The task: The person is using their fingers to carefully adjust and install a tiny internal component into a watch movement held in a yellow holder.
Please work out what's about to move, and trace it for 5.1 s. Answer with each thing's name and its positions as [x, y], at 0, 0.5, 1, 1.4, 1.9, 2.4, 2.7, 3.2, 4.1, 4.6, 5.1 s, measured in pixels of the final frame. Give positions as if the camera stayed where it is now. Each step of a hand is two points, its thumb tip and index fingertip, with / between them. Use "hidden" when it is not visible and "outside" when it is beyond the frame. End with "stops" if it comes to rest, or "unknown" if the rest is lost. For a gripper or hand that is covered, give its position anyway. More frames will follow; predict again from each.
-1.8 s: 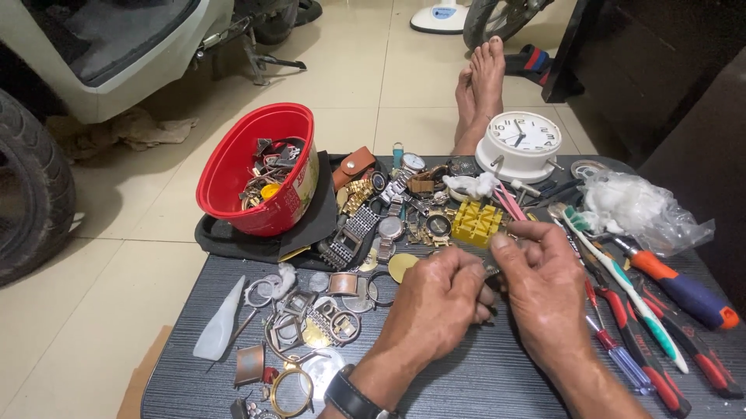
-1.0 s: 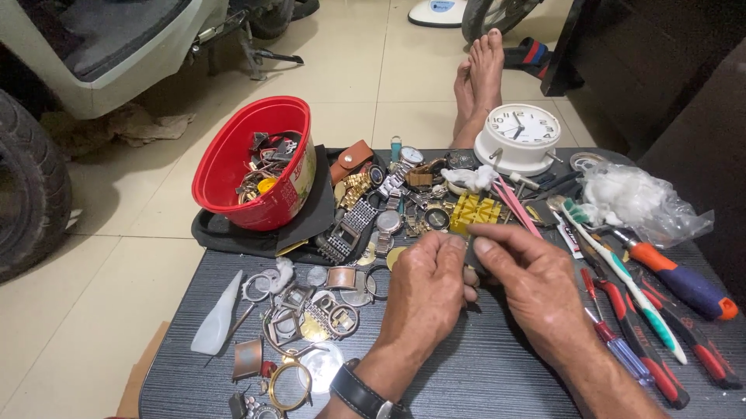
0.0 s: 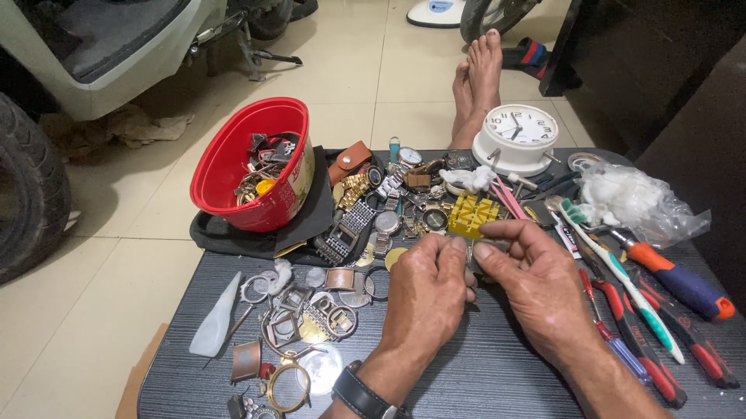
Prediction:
silver metal link watch band: [470, 251] [477, 269] [473, 274] [468, 258] [463, 260] [464, 258] [465, 260] [463, 253] [472, 255] [463, 254] [465, 254]
small dark sandpaper piece: [481, 251] [480, 255] [478, 253] [474, 266] [470, 250] [470, 258] [470, 263] [471, 263] [482, 256] [472, 264] [472, 262]
left hand: [463, 246]/[470, 256] [467, 250]/[473, 266] [466, 250]/[474, 263] [460, 251]/[471, 256] [456, 239]/[470, 261] [459, 239]/[470, 259] [456, 241]/[468, 256] [451, 240]/[466, 258] [466, 253]/[466, 243] stops

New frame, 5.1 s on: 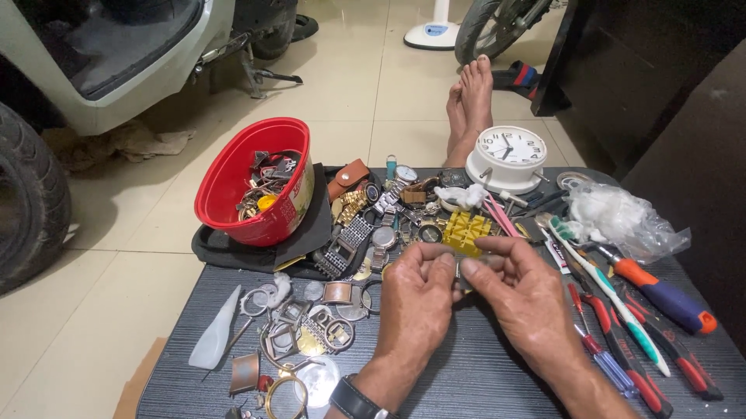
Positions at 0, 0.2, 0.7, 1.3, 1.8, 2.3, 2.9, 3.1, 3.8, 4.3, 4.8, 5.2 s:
silver metal link watch band: [458, 270] [454, 266] [462, 266] [458, 268] [455, 267] [458, 268] [455, 265] [460, 263] [472, 271] [481, 276] [478, 274] [467, 267]
small dark sandpaper piece: [465, 278] [461, 277] [475, 272] [465, 280] [462, 275] [465, 275] [459, 278] [473, 273] [486, 264] [485, 264] [484, 264] [474, 271]
left hand: [453, 267]/[455, 258] [449, 259]/[449, 251] [455, 266]/[455, 255] [453, 267]/[455, 253] [452, 264]/[451, 244] [452, 264]/[439, 239] [447, 262]/[433, 236] [447, 263]/[429, 233] [474, 284]/[481, 269] [468, 281]/[483, 270] [463, 272]/[466, 259] [463, 272]/[472, 265]
right hand: [471, 274]/[479, 245] [469, 271]/[473, 255] [483, 262]/[485, 247] [468, 273]/[469, 258] [466, 261]/[469, 256] [467, 263]/[469, 259] [461, 267]/[464, 264] [476, 262]/[473, 252] [486, 255]/[490, 248] [485, 255]/[487, 249] [491, 256]/[490, 240] [479, 263]/[481, 242]

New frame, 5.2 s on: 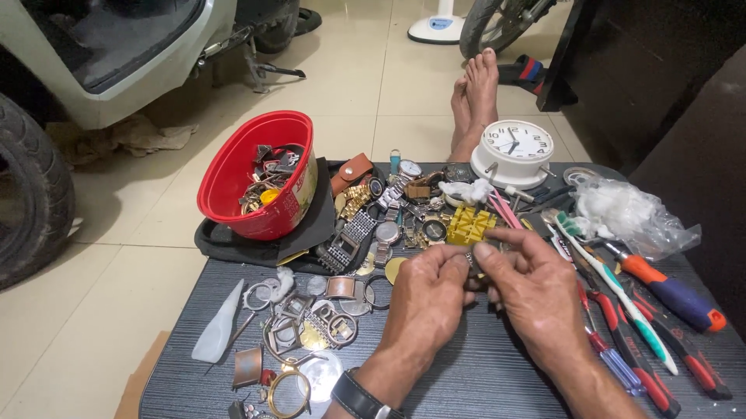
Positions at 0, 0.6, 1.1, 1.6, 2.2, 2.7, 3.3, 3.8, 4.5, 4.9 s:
silver metal link watch band: [471, 262] [472, 273] [469, 268] [463, 277] [468, 279] [468, 281] [464, 277] [462, 268] stops
left hand: [467, 266]/[477, 259] [464, 265]/[474, 260] [460, 265]/[469, 258] [450, 264]/[462, 249] [453, 266]/[447, 237] [452, 265]/[442, 231] [450, 264]/[442, 232] [451, 265]/[441, 233] [449, 262]/[438, 229] [447, 260]/[434, 228]
right hand: [483, 257]/[485, 236] [486, 261]/[494, 234] [485, 262]/[485, 239] [473, 265]/[471, 252] [476, 263]/[478, 243] [478, 262]/[484, 239] stops

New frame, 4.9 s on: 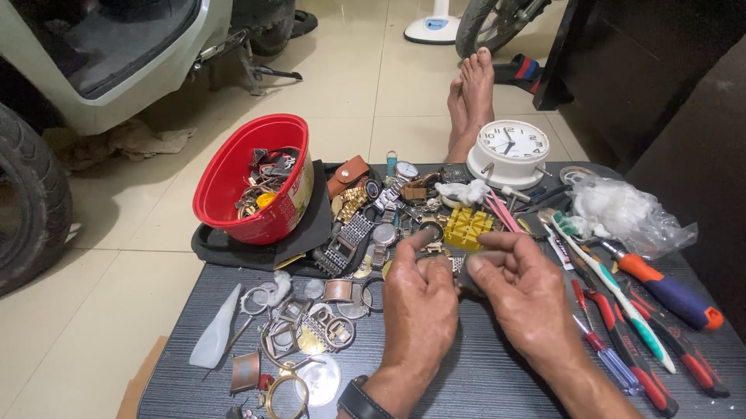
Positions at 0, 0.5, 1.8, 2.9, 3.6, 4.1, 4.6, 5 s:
silver metal link watch band: [457, 267] [464, 264] [458, 277] hidden [475, 273] [473, 276] [469, 276] [479, 273]
small dark sandpaper piece: [466, 278] [478, 276] [462, 269] [465, 267] [477, 255] [477, 262] [472, 264] [482, 255]
left hand: [444, 264]/[430, 231] [446, 272]/[467, 258] [458, 283]/[469, 285] [458, 278]/[476, 279] [469, 282]/[486, 282] [460, 285]/[486, 283] [462, 282]/[486, 282] [463, 288]/[481, 271]
right hand: [474, 270]/[480, 241] [486, 267]/[487, 238] [470, 268]/[471, 251] [472, 259]/[466, 251] [485, 251]/[477, 249] [485, 257]/[482, 241] [481, 259]/[480, 238] [488, 253]/[487, 237]

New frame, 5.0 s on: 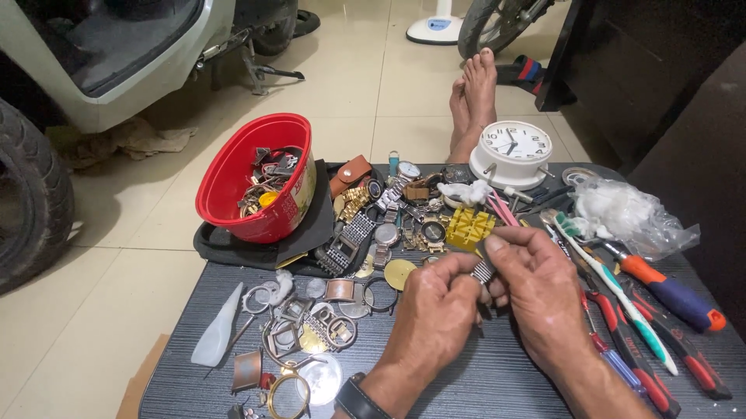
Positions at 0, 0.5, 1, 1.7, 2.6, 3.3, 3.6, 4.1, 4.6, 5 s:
silver metal link watch band: [483, 271] [479, 270] [475, 283] [469, 269] [466, 269] [477, 270] [475, 267] [484, 280] [474, 278] [478, 274]
small dark sandpaper piece: [486, 253] [482, 251] [470, 264] [469, 261] [492, 249] [486, 256] [487, 262] [500, 248] [475, 267] [481, 259]
left hand: [467, 286]/[484, 269] [471, 283]/[491, 271] [469, 276]/[483, 288] [471, 278]/[485, 279] [463, 278]/[484, 277] [464, 277]/[485, 275] [464, 274]/[480, 268] [472, 268]/[478, 290] [466, 253]/[477, 274] [468, 255]/[477, 278]
right hand: [492, 251]/[491, 235] [489, 250]/[490, 234] [478, 258]/[483, 236] [479, 259]/[482, 239] [474, 252]/[490, 233] [494, 253]/[497, 236] [494, 254]/[497, 239] [512, 244]/[513, 231] [480, 262]/[491, 245] [485, 256]/[493, 240]

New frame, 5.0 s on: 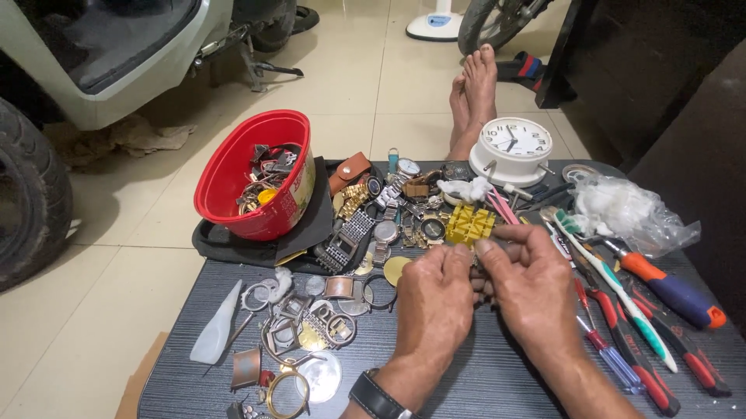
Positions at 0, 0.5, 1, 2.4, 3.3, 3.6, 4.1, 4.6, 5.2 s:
small dark sandpaper piece: [479, 256] [472, 264] [472, 256] [470, 265] [473, 268] [471, 269] [477, 271] [487, 251] [475, 272]
left hand: [466, 252]/[475, 275] [459, 259]/[460, 243] [464, 282]/[468, 241] [461, 275]/[450, 240] [460, 270]/[450, 235] [457, 270]/[445, 236] stops
right hand: [483, 253]/[492, 237] [479, 260]/[483, 244] [479, 255]/[486, 240] [476, 261]/[486, 235] [479, 262]/[492, 233] [478, 264]/[492, 230] [483, 261]/[498, 228] [490, 246]/[498, 232] [478, 262]/[471, 246]

